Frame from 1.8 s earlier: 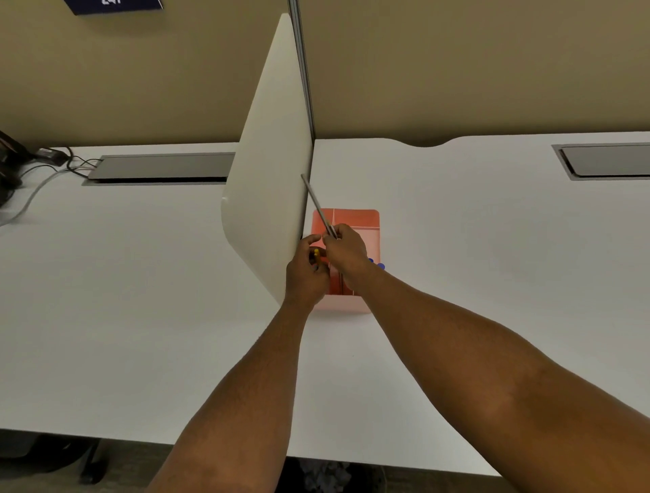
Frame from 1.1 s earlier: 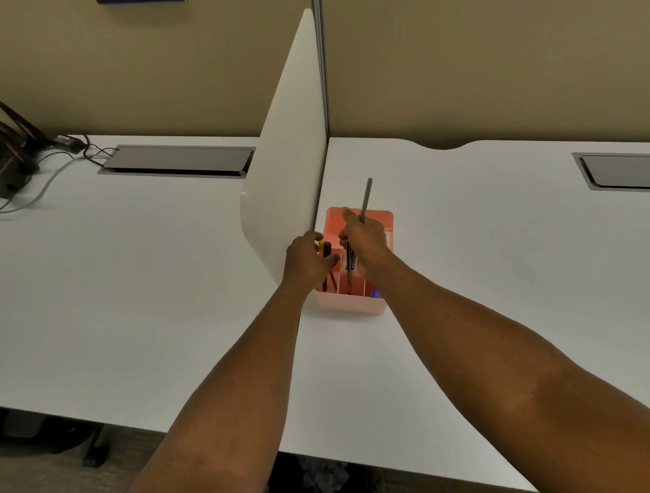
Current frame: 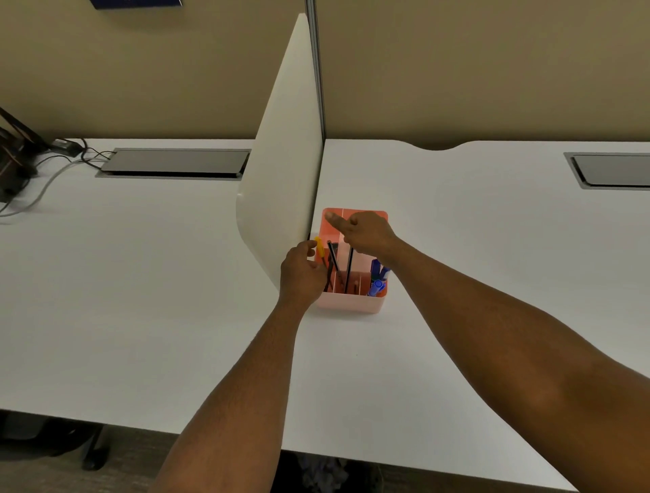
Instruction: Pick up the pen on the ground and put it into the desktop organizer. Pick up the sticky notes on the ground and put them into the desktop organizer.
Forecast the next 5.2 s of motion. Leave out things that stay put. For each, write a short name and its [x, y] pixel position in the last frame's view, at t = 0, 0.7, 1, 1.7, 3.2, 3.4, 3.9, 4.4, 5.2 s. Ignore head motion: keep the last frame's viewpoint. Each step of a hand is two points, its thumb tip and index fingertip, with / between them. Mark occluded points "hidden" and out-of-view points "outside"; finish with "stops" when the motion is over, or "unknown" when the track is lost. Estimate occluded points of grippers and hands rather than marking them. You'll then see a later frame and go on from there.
dark grey pen: [349, 266] [363, 269] stops
left hand: [321, 261]/[315, 242] [340, 284]/[346, 252] [328, 343]/[331, 310] outside outside outside outside outside outside
right hand: [327, 214]/[351, 244] [436, 219]/[425, 246] [458, 331]/[438, 347] outside outside outside outside outside outside

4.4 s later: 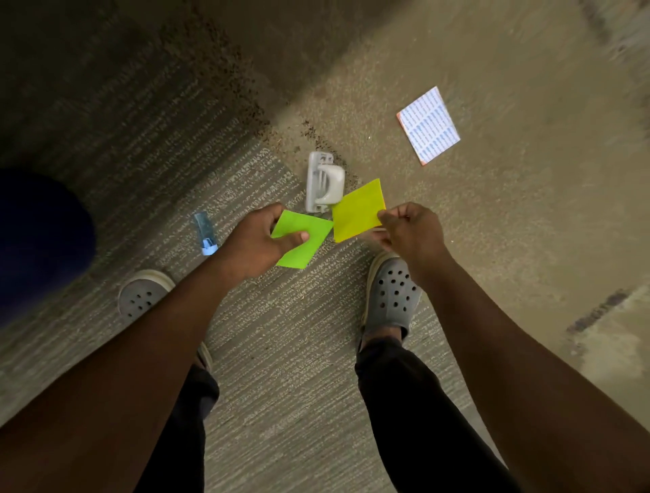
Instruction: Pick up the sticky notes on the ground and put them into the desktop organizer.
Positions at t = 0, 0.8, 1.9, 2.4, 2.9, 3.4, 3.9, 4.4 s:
green sticky note pad: [302, 239] [320, 201] hidden hidden hidden hidden hidden hidden
left hand: [305, 235]/[295, 234] [324, 186]/[327, 178] unknown
right hand: [379, 213]/[382, 220] [434, 142]/[462, 122] unknown

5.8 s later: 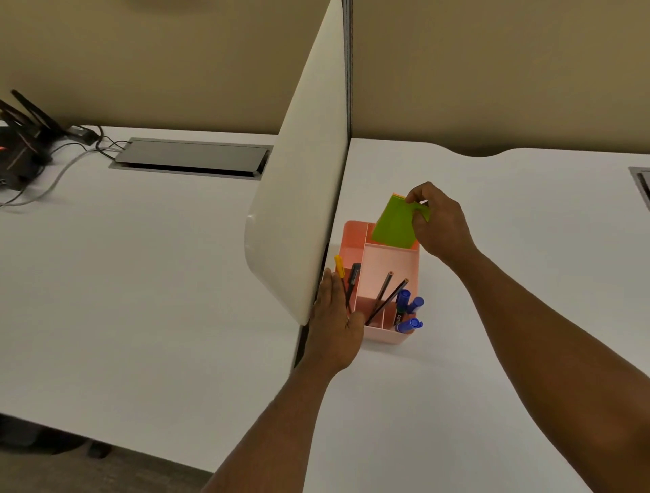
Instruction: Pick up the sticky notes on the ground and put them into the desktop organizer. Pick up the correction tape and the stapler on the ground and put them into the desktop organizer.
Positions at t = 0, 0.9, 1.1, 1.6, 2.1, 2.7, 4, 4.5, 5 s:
green sticky note pad: [398, 223] [396, 237] stops
left hand: [354, 306]/[333, 269] [366, 302]/[333, 268] [358, 325]/[321, 282] outside outside outside outside outside outside
right hand: [418, 210]/[410, 201] [423, 247]/[427, 233] [441, 295]/[444, 278] outside outside outside outside outside outside

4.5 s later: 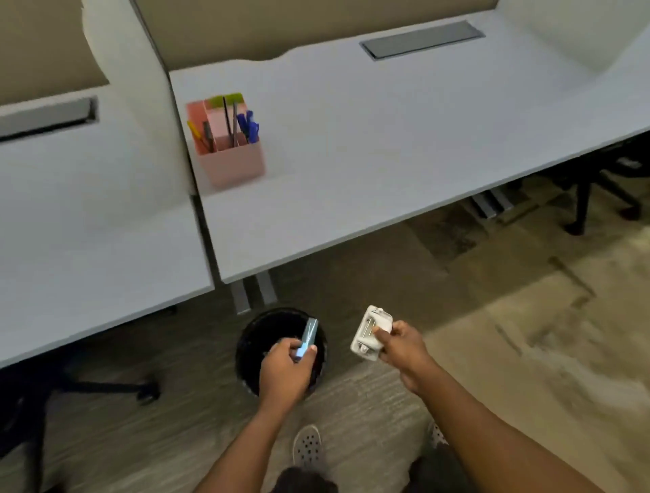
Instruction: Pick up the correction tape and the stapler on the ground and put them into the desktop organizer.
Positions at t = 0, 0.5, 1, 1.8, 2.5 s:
white stapler: [372, 332] [304, 207] [274, 76] [234, 102] [233, 109]
blue correction tape: [307, 338] [227, 202] [183, 87] [197, 108] [204, 123]
left hand: [312, 345]/[305, 346] [239, 209]/[232, 216] [192, 103]/[179, 102] [198, 112]/[196, 110] [196, 121]/[195, 116]
right hand: [374, 332]/[378, 332] [310, 200]/[317, 197] [278, 66]/[286, 69] [230, 98]/[241, 106] [232, 97]/[239, 113]

